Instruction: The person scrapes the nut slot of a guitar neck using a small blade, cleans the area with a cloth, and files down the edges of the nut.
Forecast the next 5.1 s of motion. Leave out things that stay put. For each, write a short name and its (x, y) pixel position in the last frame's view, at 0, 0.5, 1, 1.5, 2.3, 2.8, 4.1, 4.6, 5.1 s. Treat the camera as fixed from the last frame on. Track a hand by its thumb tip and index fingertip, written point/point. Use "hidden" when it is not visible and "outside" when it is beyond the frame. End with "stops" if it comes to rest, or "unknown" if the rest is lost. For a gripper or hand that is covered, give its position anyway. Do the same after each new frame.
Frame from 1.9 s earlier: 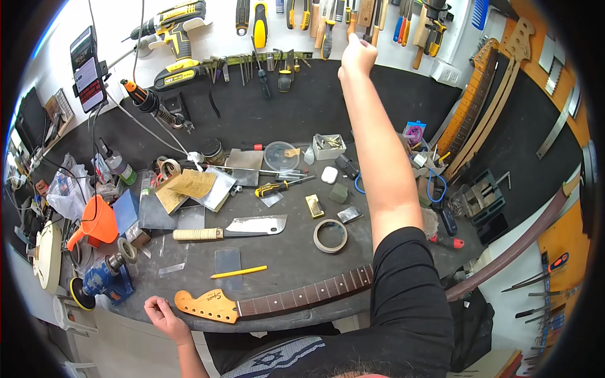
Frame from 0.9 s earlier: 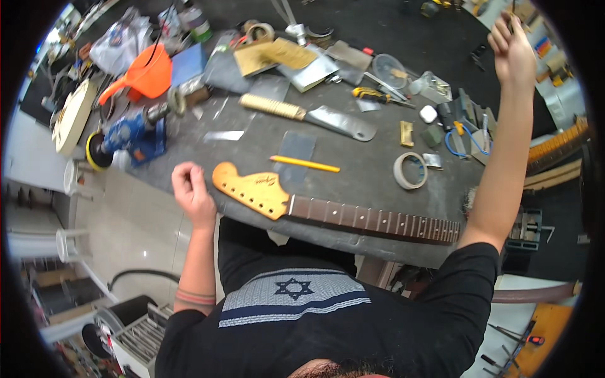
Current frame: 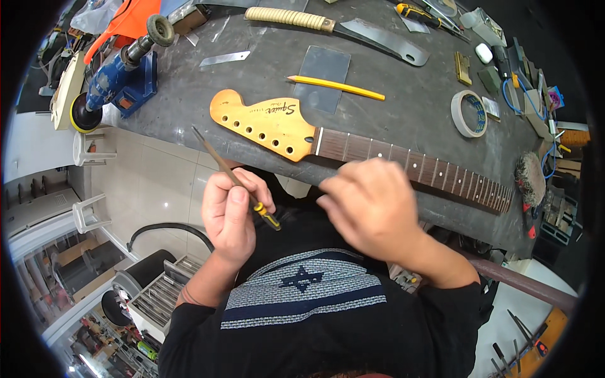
Squier guitar neck: (364, 149) (346, 150) (324, 149) stops
needle file with yellow and black handle: (236, 180) (284, 72) (294, 44) stops
silver snap-off knife blade: (225, 59) (231, 59) (236, 59) (218, 72) (308, 140) (304, 144) stops
left hand: (236, 188)/(248, 186) (249, 68)/(260, 58) (219, 68)/(217, 59) (209, 92)/(205, 80) (304, 169)/(299, 164) (304, 166)/(299, 162) (305, 165)/(301, 163) stops
right hand: (325, 208)/(328, 184) (361, 175)/(364, 135) (349, 62)/(338, 40) (336, 67)/(324, 56) (326, 133)/(305, 119) (322, 133)/(308, 123) (326, 130)/(316, 124) stops

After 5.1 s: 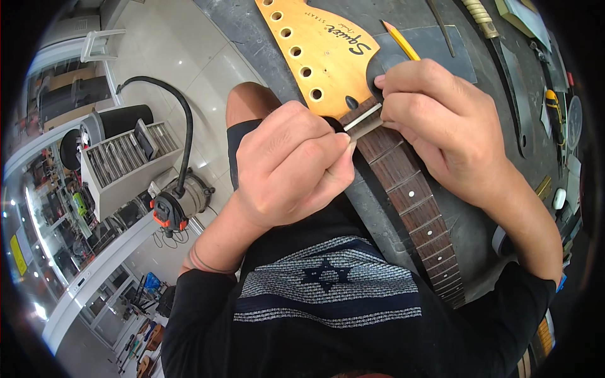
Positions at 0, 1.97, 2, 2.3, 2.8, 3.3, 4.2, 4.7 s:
Squier guitar neck: (378, 142) (378, 142) (378, 142) (378, 142) (378, 142) (378, 142) (378, 142) (400, 148)
silver snap-off knife blade: (365, 128) (372, 139) (376, 149) (265, 135) (219, 67) (350, 105) (337, 99) (324, 72)
left hand: (338, 140)/(339, 142) (341, 152)/(343, 149) (342, 160)/(345, 158) (238, 157)/(232, 151) (197, 88)/(203, 102) (320, 123)/(316, 108) (307, 125)/(302, 113) (292, 101)/(288, 91)
right hand: (397, 119)/(395, 108) (403, 129)/(399, 113) (404, 135)/(401, 119) (512, 149)/(530, 131) (477, 161)/(491, 146) (446, 108)/(433, 89) (446, 124)/(452, 97) (396, 186)/(425, 146)

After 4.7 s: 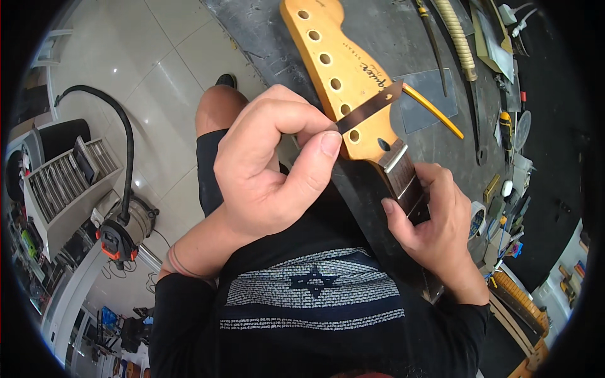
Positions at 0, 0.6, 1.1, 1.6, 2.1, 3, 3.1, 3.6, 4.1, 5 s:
Squier guitar neck: (401, 174) (407, 176) (394, 177) (387, 180) (383, 184) (382, 182) (380, 183) (371, 178) (369, 165) (354, 176)
silver snap-off knife blade: (362, 112) (364, 102) (329, 99) outside outside outside outside outside stops
left hand: (322, 135)/(323, 126) (320, 131)/(320, 121) (295, 124)/(293, 113) outside outside outside outside outside (153, 46)/(174, 48) (286, 112)/(286, 102)
right hand: (387, 202)/(414, 169) (390, 205)/(416, 172) (377, 203)/(407, 172) (371, 212)/(407, 169) (366, 213)/(404, 169) (368, 212)/(405, 174) (368, 212)/(404, 174) (364, 205)/(398, 170) (364, 194)/(400, 160) (372, 224)/(390, 185)

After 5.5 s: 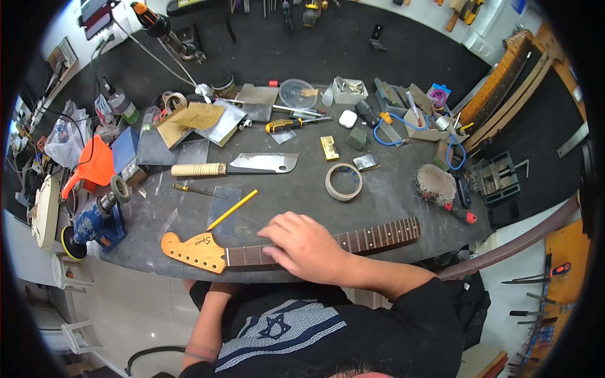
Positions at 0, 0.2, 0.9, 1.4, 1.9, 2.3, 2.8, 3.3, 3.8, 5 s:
Squier guitar neck: (260, 255) (265, 257) (258, 257) (258, 257) (245, 255) (262, 257) (262, 260) (260, 261) stops
small gray abrasive cloth: (283, 135) (283, 135) (283, 135) (285, 129) (184, 237) (218, 264) (224, 268) (225, 270) (225, 263) (222, 261)
yellow and black screwdriver: (293, 123) (293, 123) (293, 123) (285, 122) (298, 155) stops
left hand: (240, 260)/(239, 250) (243, 304)/(239, 303) (236, 282)/(228, 280) (233, 262)/(226, 259) (190, 234)/(176, 210) (225, 264)/(218, 246) (230, 267)/(224, 250) (231, 268)/(225, 252) (231, 263)/(223, 247) (230, 256)/(225, 252)
right hand: (269, 252)/(267, 237) (274, 242)/(295, 246) (307, 164)/(310, 158) (293, 134)/(296, 130) (230, 260)/(231, 250) (257, 271)/(243, 242) stops

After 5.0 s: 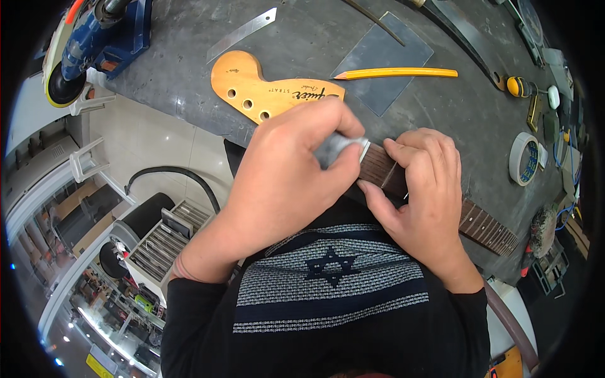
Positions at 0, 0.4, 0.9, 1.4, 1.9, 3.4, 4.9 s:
Squier guitar neck: (378, 166) (379, 165) (379, 165) (379, 166) (381, 166) (382, 182) (381, 165)
small gray abrasive cloth: (337, 149) (340, 141) (334, 152) (335, 158) (346, 144) (316, 215) (324, 169)
left hand: (353, 145)/(350, 134) (357, 137)/(353, 128) (353, 149)/(349, 140) (353, 152)/(351, 144) (354, 147)/(356, 113) (307, 234)/(272, 236) (337, 172)/(335, 142)
right hand: (370, 184)/(389, 144) (370, 185)/(389, 143) (371, 185)/(388, 144) (371, 185)/(389, 145) (372, 186)/(388, 145) (332, 219)/(344, 199) (376, 186)/(386, 140)

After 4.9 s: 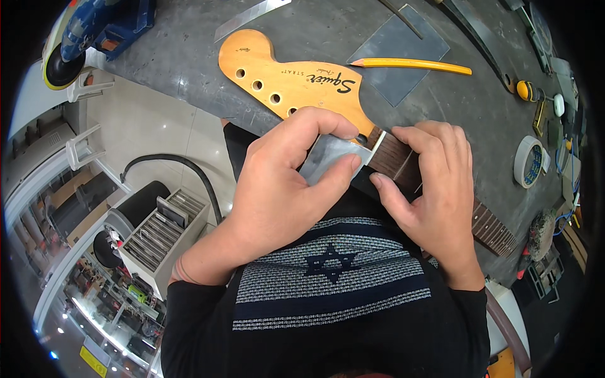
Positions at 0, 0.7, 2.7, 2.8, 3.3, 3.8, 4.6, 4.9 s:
small gray abrasive cloth: (333, 158) (337, 160) (350, 147) (362, 131) (358, 140) (351, 148) (366, 132) (370, 134)
left hand: (346, 162)/(345, 130) (357, 151)/(360, 142) (362, 146)/(371, 97) (363, 139)/(374, 88) (362, 141)/(376, 94) (362, 148)/(371, 101) (361, 143)/(376, 96) (361, 144)/(379, 101)

